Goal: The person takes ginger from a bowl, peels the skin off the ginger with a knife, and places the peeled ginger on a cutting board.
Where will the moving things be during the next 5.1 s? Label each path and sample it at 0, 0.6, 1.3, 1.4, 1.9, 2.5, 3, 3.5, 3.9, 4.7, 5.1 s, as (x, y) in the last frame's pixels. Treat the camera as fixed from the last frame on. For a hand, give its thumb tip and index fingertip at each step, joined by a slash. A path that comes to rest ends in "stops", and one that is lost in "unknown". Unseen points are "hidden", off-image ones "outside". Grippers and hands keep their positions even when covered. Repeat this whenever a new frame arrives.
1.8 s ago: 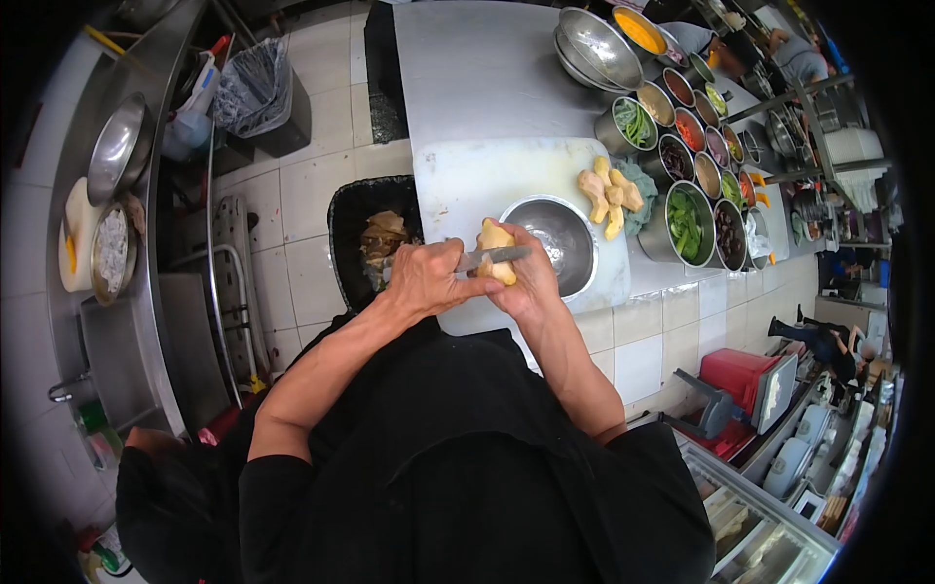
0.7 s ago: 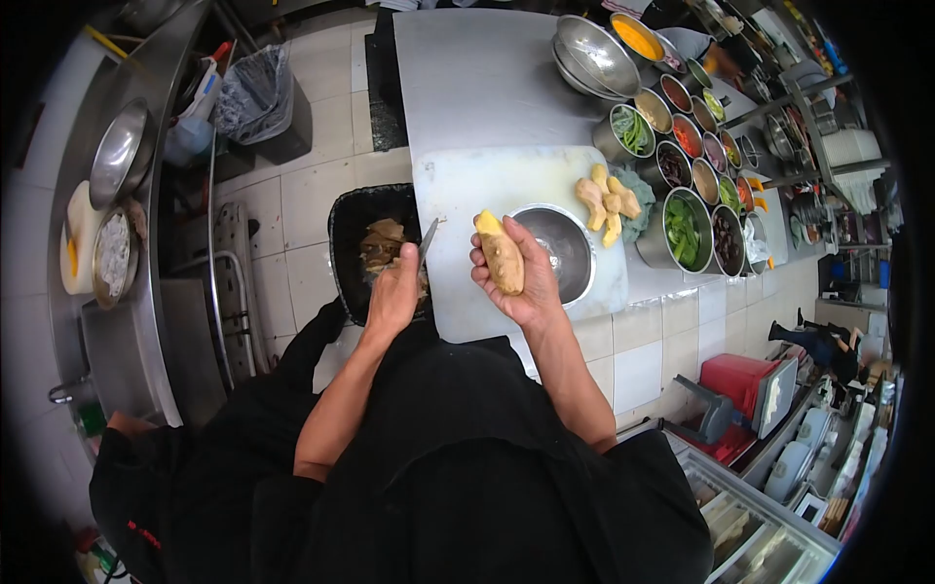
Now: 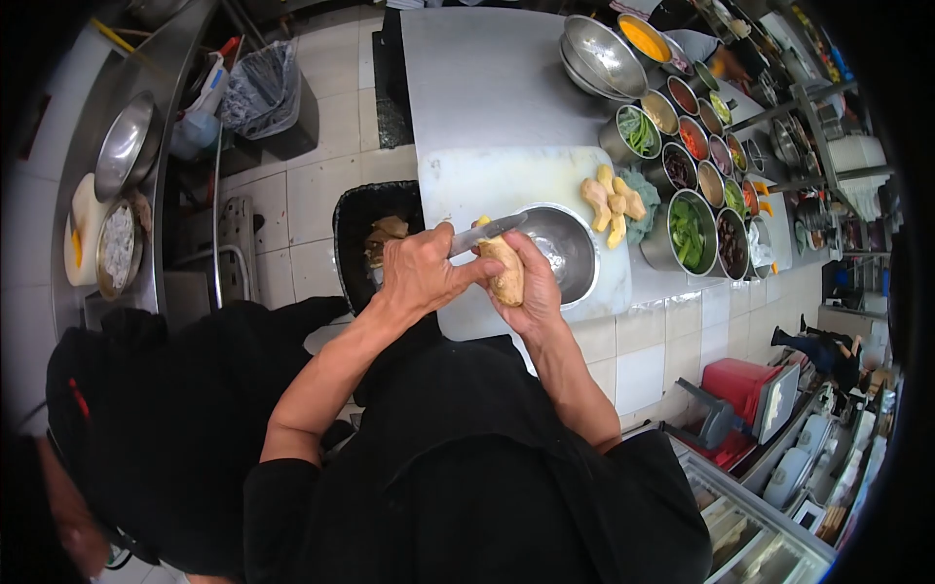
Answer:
small paring knife: (462, 241) (478, 256) (471, 261) (472, 261) (473, 258) (481, 263) (473, 262) (476, 265) (419, 233) (454, 249) (453, 247)
large piece of ginger: (500, 266) (499, 264) (487, 261) (489, 261) (488, 256) (490, 257) (487, 249) (491, 245) (488, 249) (485, 265) (483, 264)
left hand: (502, 271)/(439, 258) (492, 261)/(456, 276) (501, 295)/(454, 275) (501, 295)/(458, 266) (491, 276)/(444, 276) (498, 281)/(452, 286) (497, 282)/(451, 274) (492, 273)/(451, 278) (411, 241)/(418, 285) (484, 268)/(435, 274) (476, 259)/(433, 276)
right hand: (510, 229)/(491, 229) (509, 228)/(491, 227) (491, 229)/(473, 230) (494, 227)/(477, 228) (493, 223)/(481, 225) (494, 225)/(478, 228) (501, 218)/(484, 222) (506, 219)/(489, 221) (501, 221)/(474, 219) (490, 235)/(483, 234) (488, 235)/(482, 234)

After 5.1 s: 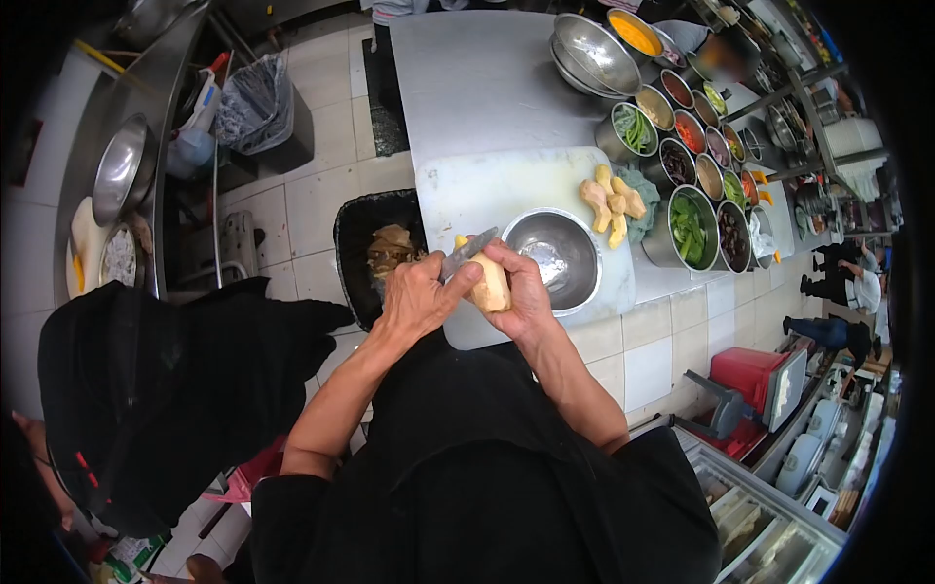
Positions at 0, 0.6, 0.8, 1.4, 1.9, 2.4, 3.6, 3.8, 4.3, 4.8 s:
small paring knife: (454, 260) (458, 276) (468, 285) (449, 268) (440, 272) (458, 271) (424, 259) (435, 251) (442, 261) (443, 251)
large piece of ginger: (485, 276) (478, 276) (480, 271) (484, 262) (487, 277) (489, 284) (505, 274) (501, 275) (489, 280) (487, 290)
left hand: (479, 272)/(436, 289) (488, 302)/(440, 297) (487, 299)/(445, 301) (449, 278)/(439, 314) (468, 290)/(428, 297) (495, 326)/(438, 290) (404, 254)/(415, 310) (429, 259)/(424, 306) (474, 284)/(438, 280) (484, 302)/(417, 270)
right hand: (489, 246)/(483, 245) (486, 248)/(466, 244) (486, 239)/(469, 241) (496, 233)/(475, 230) (495, 245)/(478, 240) (498, 251)/(479, 244) (511, 231)/(480, 239) (513, 236)/(481, 244) (502, 246)/(472, 242) (494, 260)/(474, 260)

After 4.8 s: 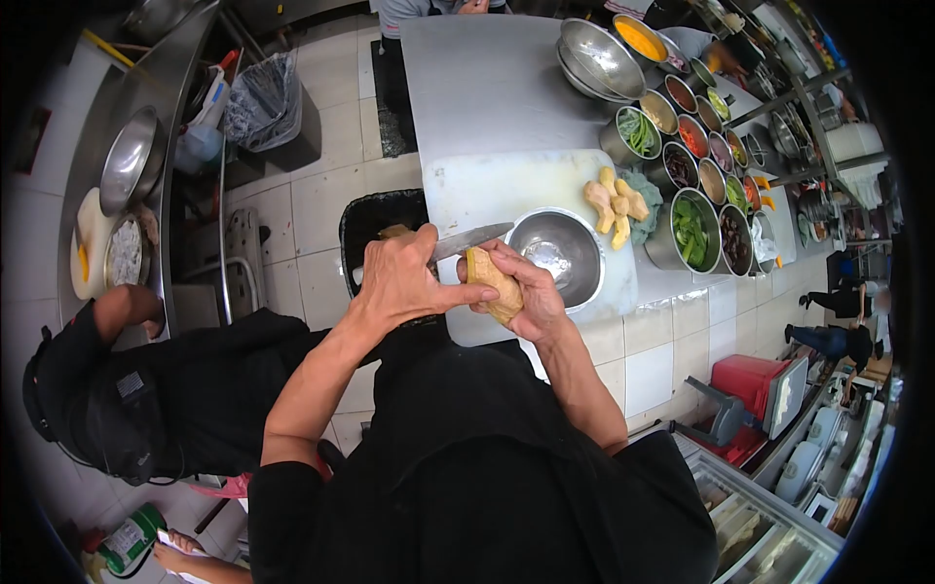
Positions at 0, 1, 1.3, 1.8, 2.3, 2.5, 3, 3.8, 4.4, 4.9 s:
small paring knife: (450, 244) (459, 269) (468, 269) (469, 275) (483, 290) (466, 270) (429, 254) (450, 248) (462, 268) (470, 274)
large piece of ginger: (492, 283) (492, 285) (497, 279) (499, 271) (501, 262) (503, 258) (493, 264) (490, 286) stops
left hand: (489, 295)/(423, 262) (488, 284)/(436, 283) (491, 287)/(442, 285) (503, 301)/(448, 290) (501, 299)/(456, 304) (462, 286)/(450, 314) (415, 256)/(420, 306) (488, 286)/(426, 265) (477, 272)/(438, 293) (485, 287)/(449, 299)
right hand: (499, 253)/(480, 253) (502, 262)/(477, 246) (506, 250)/(485, 242) (509, 243)/(488, 240) (516, 242)/(499, 241) (519, 230)/(498, 230) (504, 232)/(482, 233) (495, 248)/(473, 255) (493, 261)/(478, 260) (501, 255)/(484, 246)

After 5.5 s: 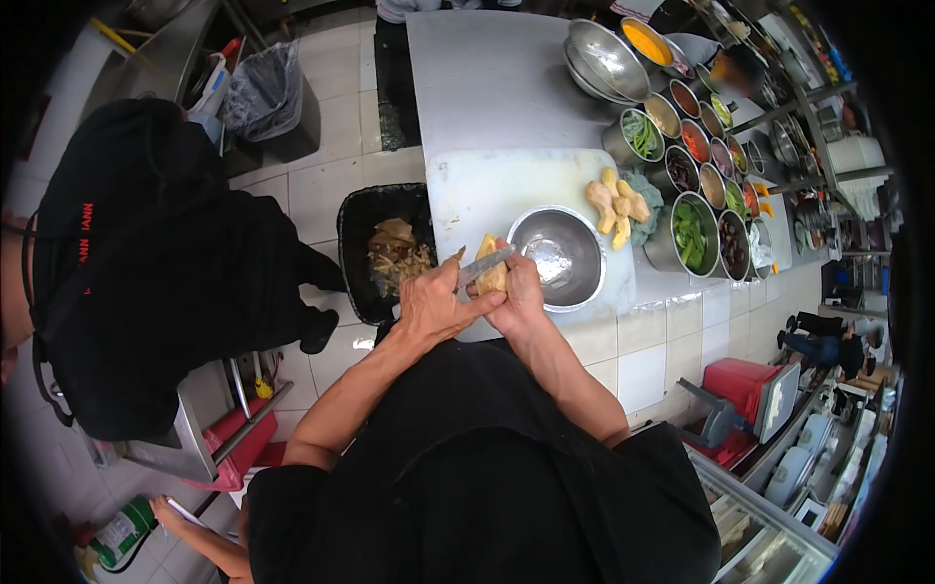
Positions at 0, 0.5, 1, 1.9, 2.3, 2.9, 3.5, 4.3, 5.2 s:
small paring knife: (472, 270) (474, 270) (443, 251) (465, 273) (463, 273) (473, 283) (480, 300) (467, 278) (489, 273)
left hand: (503, 296)/(452, 288) (469, 277)/(451, 307) (475, 279)/(425, 271) (486, 282)/(438, 298) (491, 304)/(441, 302) (492, 299)/(444, 305) (488, 300)/(457, 313) (500, 312)/(448, 299) (514, 300)/(463, 290)
right hand: (504, 246)/(486, 242) (507, 234)/(488, 241) (491, 243)/(473, 248) (497, 258)/(478, 246) (494, 256)/(472, 248) (496, 254)/(477, 247) (502, 253)/(485, 251) (516, 227)/(496, 238) (529, 232)/(508, 242)

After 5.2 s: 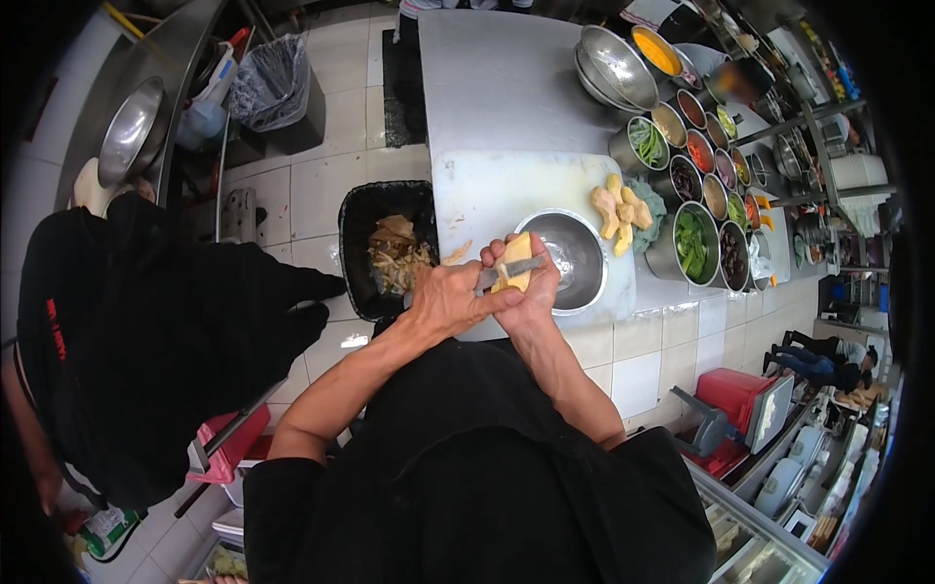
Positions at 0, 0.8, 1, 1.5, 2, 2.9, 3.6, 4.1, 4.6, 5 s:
small paring knife: (494, 273) (457, 250) (471, 259) (477, 255) (485, 274) (421, 243) (428, 228) (451, 200) (414, 190) (488, 176)
large piece of ginger: (513, 264) (506, 265) (499, 272) (494, 275) (501, 269) (583, 286) (641, 195) stops
left hand: (519, 301)/(467, 289) (455, 260)/(434, 291) (504, 308)/(449, 276) (509, 306)/(450, 270) (508, 300)/(456, 291) (413, 238)/(408, 279) (446, 235)/(431, 252) (482, 210)/(433, 208) (432, 181)/(421, 196) (509, 171)/(494, 187)
right hand: (535, 234)/(515, 243) (514, 236)/(499, 249) (509, 239)/(490, 252) (506, 250)/(488, 253) (520, 240)/(504, 247) (610, 268)/(595, 260) (633, 193)/(644, 186) (676, 230)/(680, 221) (621, 352)/(616, 352) (552, 398)/(555, 392)

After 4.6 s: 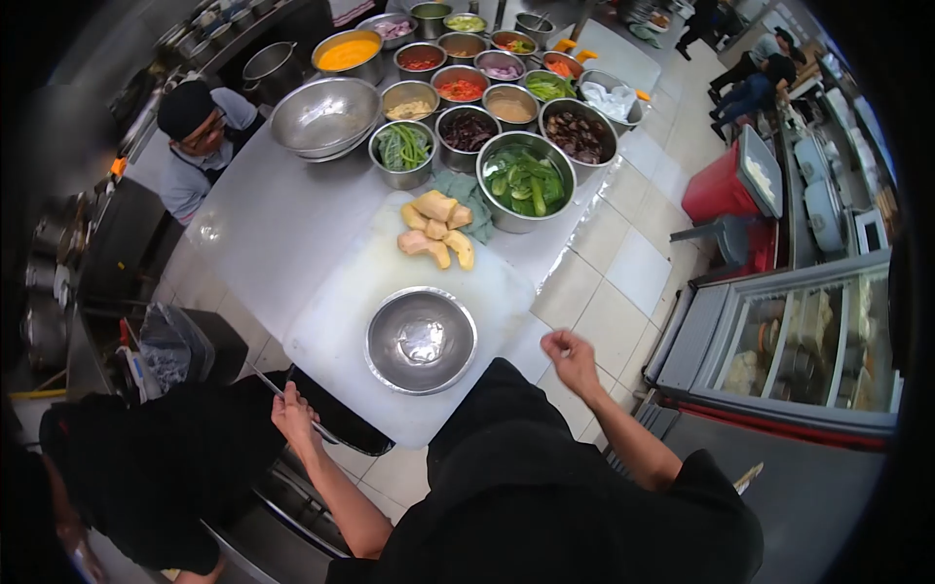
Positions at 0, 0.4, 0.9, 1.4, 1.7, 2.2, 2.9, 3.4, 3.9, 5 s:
small paring knife: (285, 399) (294, 373) (416, 366) (510, 339) (514, 323) (331, 314) (356, 319) hidden hidden (343, 333)
left hand: (288, 381)/(294, 396) (300, 353)/(306, 369) (429, 348)/(433, 364) (524, 326)/(521, 342) (531, 316)/(526, 333) (348, 311)/(350, 327) (344, 339)/(342, 332) unknown
right hand: (546, 342)/(545, 341) (544, 403)/(548, 391) (559, 333)/(561, 334) (580, 324)/(579, 322) (573, 336)/(574, 336) (571, 359)/(574, 364) (579, 357)/(582, 361) unknown

